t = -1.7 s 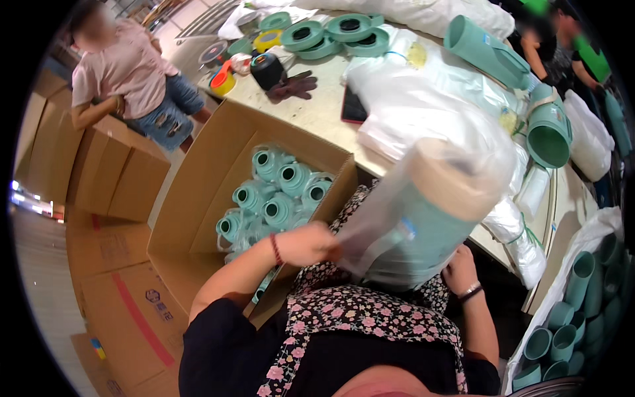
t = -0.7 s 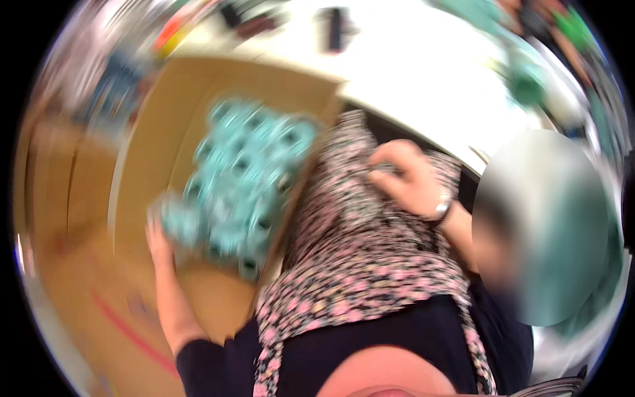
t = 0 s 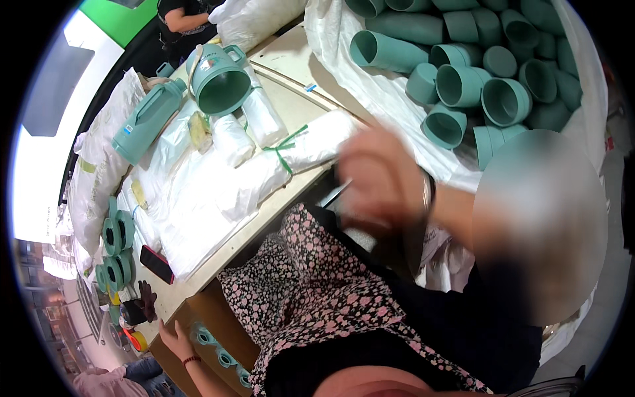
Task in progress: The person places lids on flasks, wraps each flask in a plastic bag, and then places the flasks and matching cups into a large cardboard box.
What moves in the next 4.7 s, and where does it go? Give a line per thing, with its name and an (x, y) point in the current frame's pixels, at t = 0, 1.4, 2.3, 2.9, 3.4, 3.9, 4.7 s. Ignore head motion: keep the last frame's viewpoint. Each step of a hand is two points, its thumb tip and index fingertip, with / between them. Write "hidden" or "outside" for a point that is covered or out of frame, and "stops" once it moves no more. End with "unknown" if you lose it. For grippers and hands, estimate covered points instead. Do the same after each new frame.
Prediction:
short stack of mint green cups: hidden (149, 309) (264, 303) stops
short stack of mint green cups: hidden (273, 205) (230, 385) hidden hidden hidden hidden
tall stack of mint green cups: hidden hidden (503, 167) (411, 113) (217, 236) (172, 284) (191, 282)
mint green cup: hidden hidden hidden (498, 105) (472, 89) (438, 88) hidden
left hand: (174, 322)/(159, 318) (142, 339)/(142, 297) (179, 360)/(181, 348) (231, 224)/(245, 194) (185, 265)/(206, 233) (158, 327)/(163, 296) (172, 335)/(172, 311)
right hand: (344, 195)/(347, 155) (235, 295)/(205, 294) (204, 265)/(181, 225) (438, 132)/(423, 103) (473, 91)/(476, 69) (441, 105)/(440, 103) (474, 56)/(475, 54)

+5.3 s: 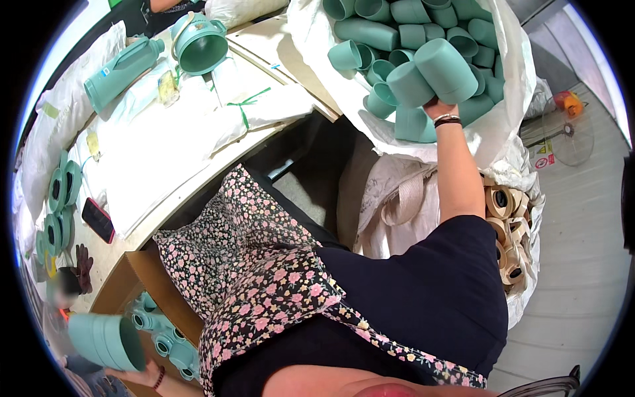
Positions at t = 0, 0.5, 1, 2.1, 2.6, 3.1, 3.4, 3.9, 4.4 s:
large cardboard box: (144, 313) (144, 313) (144, 313) (172, 322) (235, 270) stops
short stack of mint green cups: (198, 294) (198, 294) (198, 294) (198, 294) (198, 294) (198, 294) (198, 294) (198, 294) (221, 279)
tall stack of mint green cups: (105, 340) (132, 358) (122, 361) hidden (201, 216) stops
nested mint green cups: (446, 70) (412, 53) (353, 75) hidden (151, 268) (151, 268) (151, 268) (145, 267) (164, 280)
mint green cup: (409, 85) (379, 75) (309, 106) (247, 121) (142, 241) (118, 253) (146, 240) stops
mint green cup: hidden hidden hidden hidden (181, 327) (170, 367) (197, 357) (207, 354) (207, 354)
mint green cup: hidden hidden hidden hidden (233, 332) (233, 332) (233, 332) (233, 325) (233, 315)
left hand: (105, 366)/(105, 342) (135, 379)/(132, 362) (128, 380)/(125, 362) (187, 331)/(183, 335) (269, 265)/(256, 265) (173, 358)/(172, 369) (210, 350)/(203, 359) (161, 291)/(133, 308) (209, 316)/(195, 335)
right hand: (445, 75)/(435, 70) (372, 82)/(376, 69) (306, 92)/(296, 84) (246, 122)/(236, 94) (132, 226)/(126, 220) (114, 233)/(119, 242) (140, 238)/(138, 222) (126, 277)/(117, 270) (196, 300)/(171, 307)

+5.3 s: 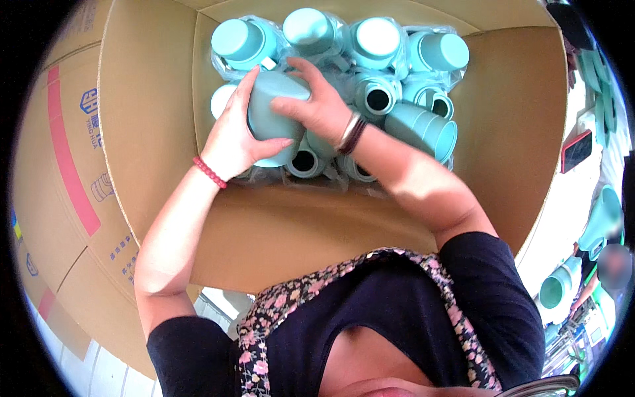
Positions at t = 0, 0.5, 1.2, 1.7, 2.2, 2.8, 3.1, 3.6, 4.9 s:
large cardboard box: (327, 129) (327, 129) (327, 129) (327, 129) (327, 129) (327, 129) (327, 129) (304, 128) (332, 113)
short stack of mint green cups: (322, 142) (322, 142) (322, 142) (322, 142) (334, 126) (391, 65) (378, 93) (378, 93) hidden
tall stack of mint green cups: (421, 131) (421, 131) (447, 74) hidden hidden hidden hidden hidden hidden
left hand: (282, 144)/(251, 73) (232, 212)/(226, 179) (359, 173)/(342, 102) (305, 197)/(332, 160) (283, 200)/(297, 191) (323, 170)/(315, 108) (352, 190)/(376, 176) (145, 94)/(144, 79) (309, 120)/(303, 91)
right hand: (284, 91)/(299, 63) (344, 129)/(341, 85) (458, 95)/(461, 79) (430, 167)/(438, 130) (343, 126)/(376, 117) (401, 95)/(407, 69) (453, 86)/(458, 68) (408, 110)/(429, 76) outside

